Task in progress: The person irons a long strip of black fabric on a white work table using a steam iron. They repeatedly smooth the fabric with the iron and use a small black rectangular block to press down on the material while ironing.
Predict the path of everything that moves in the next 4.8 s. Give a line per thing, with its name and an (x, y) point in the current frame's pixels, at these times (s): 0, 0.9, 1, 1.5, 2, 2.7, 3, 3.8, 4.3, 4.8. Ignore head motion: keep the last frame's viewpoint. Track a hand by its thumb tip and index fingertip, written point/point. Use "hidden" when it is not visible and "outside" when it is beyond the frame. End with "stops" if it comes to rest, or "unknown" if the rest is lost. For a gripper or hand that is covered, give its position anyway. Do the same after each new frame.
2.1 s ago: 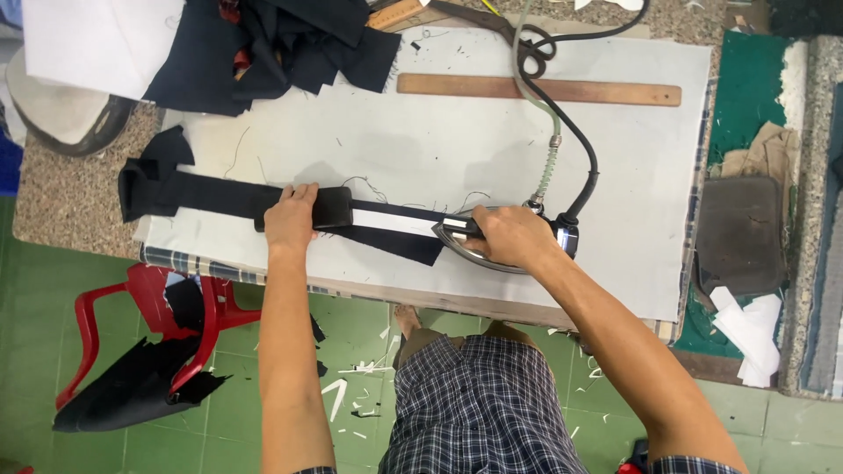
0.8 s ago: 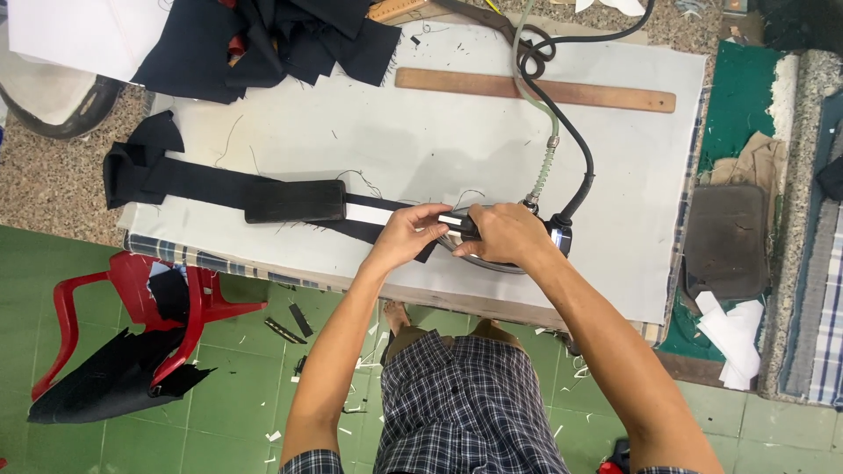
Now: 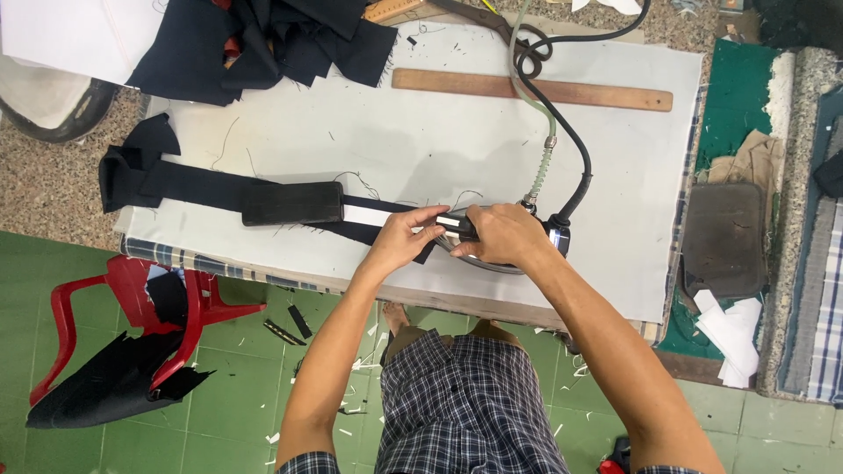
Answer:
steam iron: (501, 238) (499, 237) (499, 238) (498, 237) (499, 241) (499, 241) (496, 238) (417, 218) (378, 212) (383, 211)
black rectangular pressing block: (292, 203) (295, 204) (300, 203) (360, 219) (359, 220) (359, 222) (358, 221) (241, 208) (235, 207) (234, 205)
left hand: (442, 229)/(446, 209) (296, 226)/(303, 181) (302, 229)/(310, 184) (355, 249)/(371, 202) (356, 249)/(370, 203) (357, 250)/(371, 203) (356, 250)/(371, 203) (254, 232)/(241, 187) (247, 230)/(231, 185) (246, 231)/(230, 185)
right hand: (454, 255)/(478, 229) (456, 253)/(478, 231) (457, 254)/(478, 231) (458, 252)/(476, 229) (541, 209)/(540, 200) (565, 202)/(559, 201) (472, 241)/(476, 219) (381, 234)/(397, 205) (345, 223)/(345, 186) (340, 218)/(345, 194)

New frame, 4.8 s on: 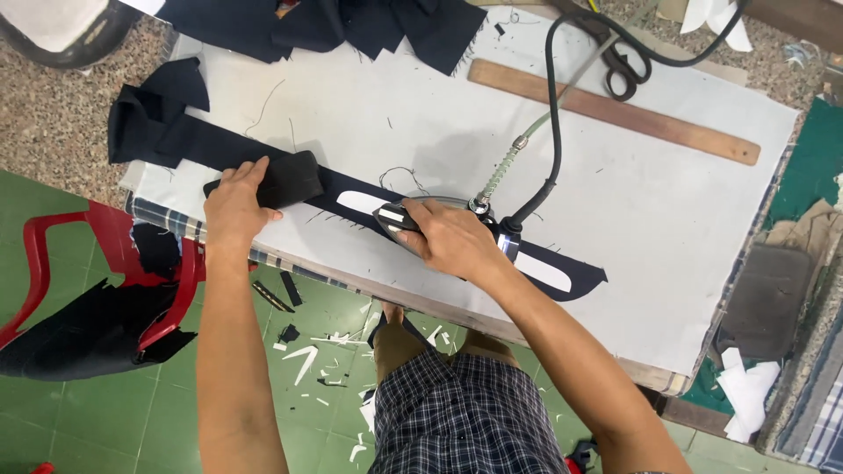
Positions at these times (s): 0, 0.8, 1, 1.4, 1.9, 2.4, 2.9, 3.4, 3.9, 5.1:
steam iron: (445, 232) (442, 238) (440, 237) (458, 241) (455, 242) (581, 291) (607, 293) (604, 291) (605, 294) (582, 294)
black rectangular pressing block: (266, 184) (288, 186) (285, 191) (285, 188) (289, 191) (287, 202) (287, 202) (287, 202) (306, 201) (307, 207)
left hand: (277, 218)/(265, 162) (313, 202)/(269, 187) (338, 208)/(269, 184) (340, 209)/(267, 183) (334, 206)/(278, 183) (451, 263)/(436, 229) (454, 264)/(440, 230) (411, 240)/(389, 209) (331, 201)/(302, 171) (316, 233)/(324, 181)
right hand: (402, 236)/(407, 205) (395, 241)/(399, 208) (396, 244)/(405, 214) (413, 251)/(429, 225) (412, 248)/(438, 230) (541, 294)/(557, 272) (573, 302)/(590, 284) (571, 301)/(587, 283) (573, 305)/(590, 283) (547, 295)/(559, 272)

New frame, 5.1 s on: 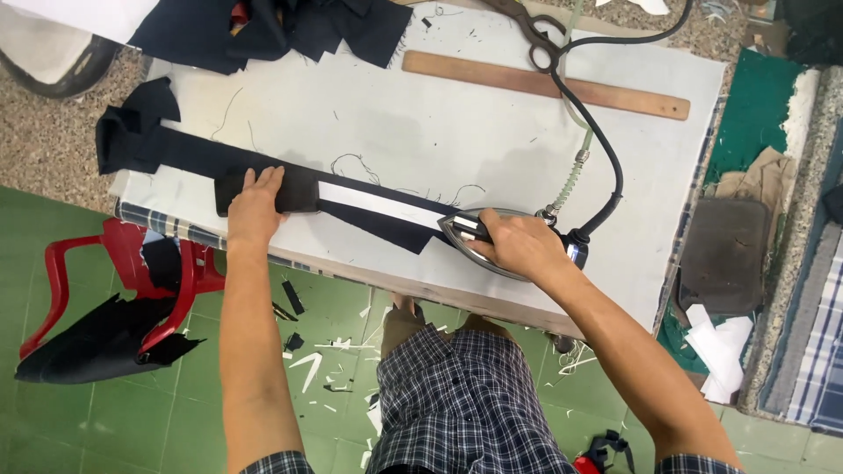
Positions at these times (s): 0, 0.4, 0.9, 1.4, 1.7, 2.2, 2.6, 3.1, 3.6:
steam iron: (511, 245) (511, 243) (465, 224) (300, 175) (301, 176) (444, 217) (477, 222) (549, 251) (752, 231)
black rectangular pressing block: (267, 194) (267, 191) (221, 177) (176, 149) (179, 152) (255, 175) (327, 194) (393, 213) (565, 250)
left hand: (279, 218)/(282, 169) (280, 218)/(282, 170) (246, 191)/(231, 153) (203, 160)/(175, 133) (209, 161)/(180, 131) (277, 198)/(280, 161) (335, 223)/(353, 176) (401, 243)/(418, 200) (579, 274)/(595, 237)
right hand: (473, 246)/(487, 226) (466, 245)/(485, 227) (424, 228)/(444, 207) (259, 186)/(287, 173) (249, 186)/(278, 178) (399, 231)/(423, 213) (436, 237)/(458, 219) (504, 251)/(522, 243) (770, 190)/(793, 202)

